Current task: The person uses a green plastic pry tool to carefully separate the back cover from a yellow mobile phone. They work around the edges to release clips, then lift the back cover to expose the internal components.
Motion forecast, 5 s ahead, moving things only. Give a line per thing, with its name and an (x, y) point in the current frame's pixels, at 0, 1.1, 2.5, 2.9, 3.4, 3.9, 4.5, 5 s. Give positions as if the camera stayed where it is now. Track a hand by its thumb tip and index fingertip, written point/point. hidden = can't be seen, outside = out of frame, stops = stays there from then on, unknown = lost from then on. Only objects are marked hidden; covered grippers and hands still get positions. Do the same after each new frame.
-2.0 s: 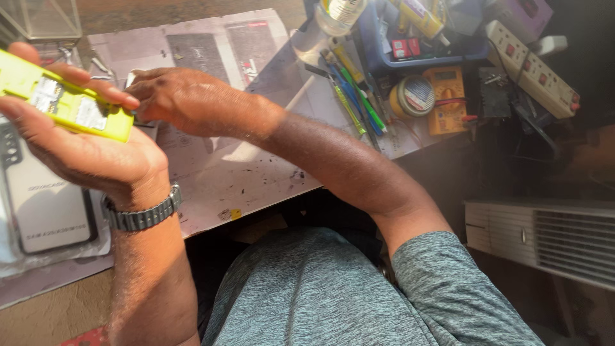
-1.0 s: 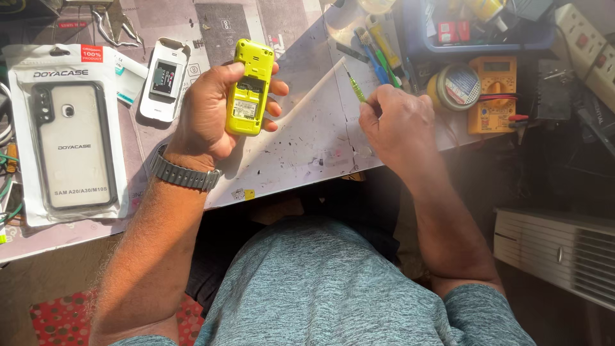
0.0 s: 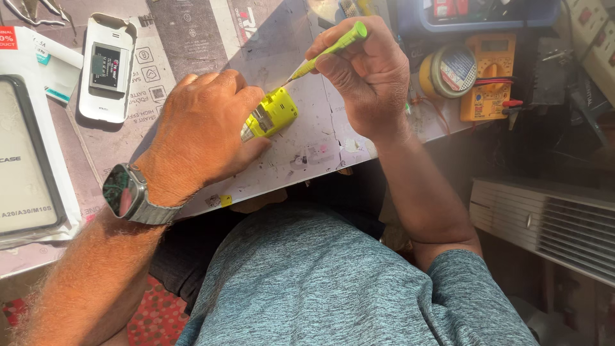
green screwdriver-like pry tool: (325, 55) (339, 80) (325, 84) (304, 89) (299, 92) (292, 86) hidden hidden
left hand: (268, 144)/(255, 103) (271, 158)/(253, 120) (273, 161)/(252, 123) (272, 161)/(246, 126) (275, 160)/(247, 126) (276, 160)/(248, 122) (279, 150)/(252, 120) (266, 140)/(244, 115)
right hand: (321, 62)/(329, 42) (333, 87)/(368, 49) (317, 97)/(337, 49) (299, 115)/(307, 68) (290, 104)/(303, 77) (298, 98)/(299, 74) (280, 107)/(281, 82) (269, 94)/(269, 58)

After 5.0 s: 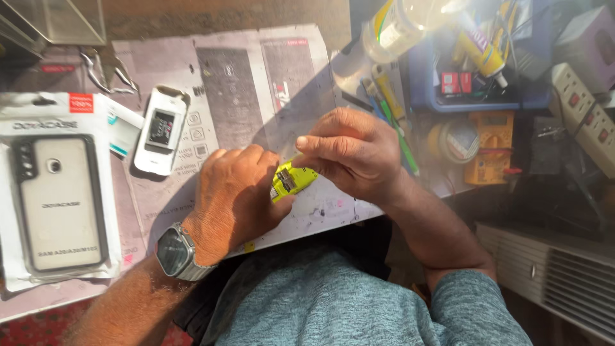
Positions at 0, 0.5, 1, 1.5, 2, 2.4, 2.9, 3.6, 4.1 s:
yellow mobile phone: (286, 180) (285, 173) (287, 171) stops
left hand: (288, 198)/(270, 176) (285, 193)/(264, 166) (287, 194)/(270, 160) (289, 199)/(269, 158) (289, 196)/(268, 158) (288, 196)/(267, 157) (291, 194)/(265, 165) (295, 193)/(266, 163) (294, 192)/(267, 160)
right hand: (295, 166)/(298, 141) (304, 156)/(312, 132) (308, 153)/(306, 135) (314, 146)/(318, 126) (315, 145)/(318, 125) (315, 145)/(319, 124) (313, 150)/(318, 130) (313, 148)/(316, 130) (311, 148)/(312, 130)

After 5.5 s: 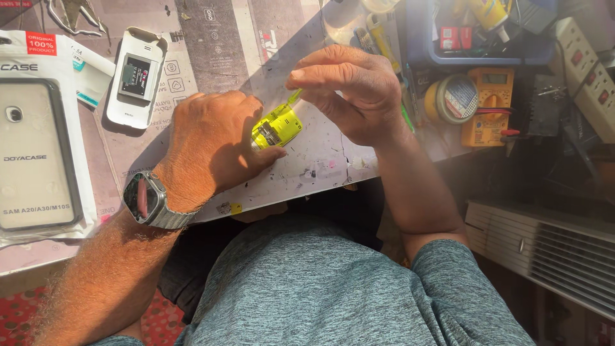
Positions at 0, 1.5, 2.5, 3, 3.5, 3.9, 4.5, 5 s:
yellow mobile phone: (272, 131) (264, 146) stops
green screwdriver-like pry tool: (295, 97) (285, 94) (295, 85) (309, 71) (302, 73) (305, 80) (312, 73) (298, 88)
white phone back cover with black battery: (135, 79) (135, 79) (135, 79) (135, 79) (138, 92) (134, 95) (124, 100) (124, 100)
left hand: (285, 157)/(251, 126) (252, 115)/(244, 106) (258, 120)/(251, 93) (128, 93)/(121, 54) (114, 97)/(148, 54) (202, 102)/(207, 68) (223, 118)/(210, 114) (198, 137)/(166, 114)
right hand: (298, 100)/(296, 83) (291, 105)/(285, 83) (302, 86)/(298, 51) (319, 68)/(329, 28) (311, 71)/(315, 30) (313, 76)/(322, 34) (322, 63)/(339, 20) (305, 87)/(312, 46)

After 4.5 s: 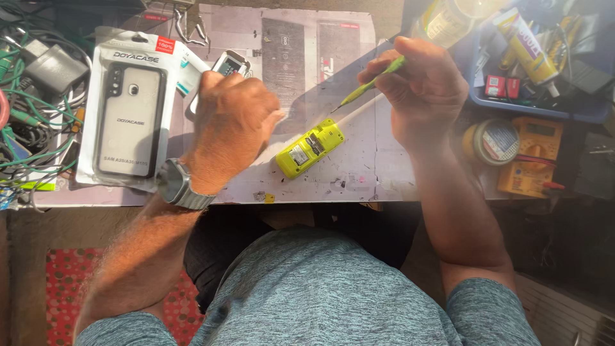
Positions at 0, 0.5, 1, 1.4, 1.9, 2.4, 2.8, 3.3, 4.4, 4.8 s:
green screwdriver-like pry tool: (366, 86) (352, 97) (344, 105) (343, 103) (339, 107) (328, 112) hidden hidden hidden hidden
left hand: (285, 115)/(275, 112) (261, 127)/(243, 103) (316, 174)/(302, 143) (317, 172)/(301, 145) (317, 171)/(302, 142) (315, 171)/(301, 140) (315, 170)/(302, 141) (316, 163)/(302, 139) (319, 170)/(300, 146) (319, 167)/(301, 145)
right hand: (376, 80)/(396, 46) (358, 98)/(371, 64) (340, 117)/(351, 90) (339, 115)/(349, 87) (335, 118)/(346, 91) (325, 128)/(332, 100) (323, 125)/(321, 103) (317, 111)/(322, 92) (327, 118)/(326, 98) (330, 114)/(326, 96)

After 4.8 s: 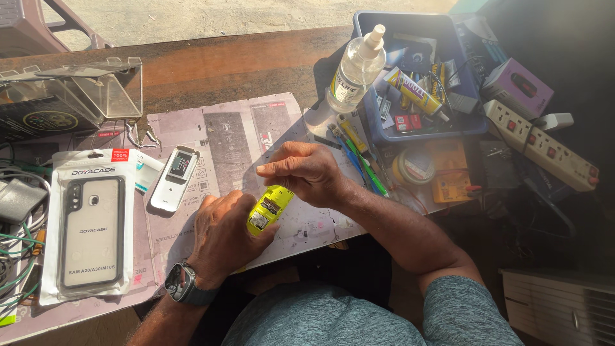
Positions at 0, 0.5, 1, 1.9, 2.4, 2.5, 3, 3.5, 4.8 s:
left hand: (276, 230)/(254, 215) (278, 231)/(255, 216) (279, 231)/(256, 216) (278, 232)/(254, 217) (276, 231)/(251, 215) (275, 231)/(252, 215) (276, 230)/(252, 212) (275, 231)/(252, 212) (266, 212)/(251, 202)
right hand: (267, 184)/(257, 172) (269, 186)/(257, 170) (270, 188)/(260, 173) (270, 186)/(257, 175) (267, 188)/(259, 175) (269, 186)/(261, 175) (268, 187)/(259, 175) (266, 187)/(257, 177) (275, 181)/(268, 160)

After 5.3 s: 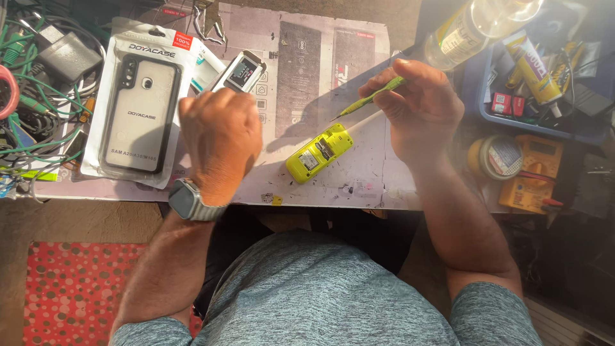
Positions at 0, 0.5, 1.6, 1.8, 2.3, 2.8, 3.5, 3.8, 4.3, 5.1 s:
yellow mobile phone: (319, 154) (319, 154) (330, 149) stops
green screwdriver-like pry tool: (369, 98) (384, 94) (384, 129) (378, 135) hidden hidden hidden hidden hidden hidden
left hand: (249, 105)/(248, 112) (278, 117)/(263, 105) (328, 168)/(315, 149) (326, 165)/(309, 153) (326, 167)/(314, 148) (328, 164)/(313, 148) (328, 166)/(312, 147) (327, 165)/(311, 147) (329, 166)/(318, 145) (330, 166)/(317, 148)
right hand: (375, 98)/(396, 67) (387, 97)/(410, 64) (372, 137)/(394, 116) (369, 143)/(387, 125) (359, 128)/(375, 108) (369, 129)/(381, 115) (368, 133)/(373, 111) (368, 129)/(376, 108) (366, 134)/(376, 113) (368, 135)/(373, 118)

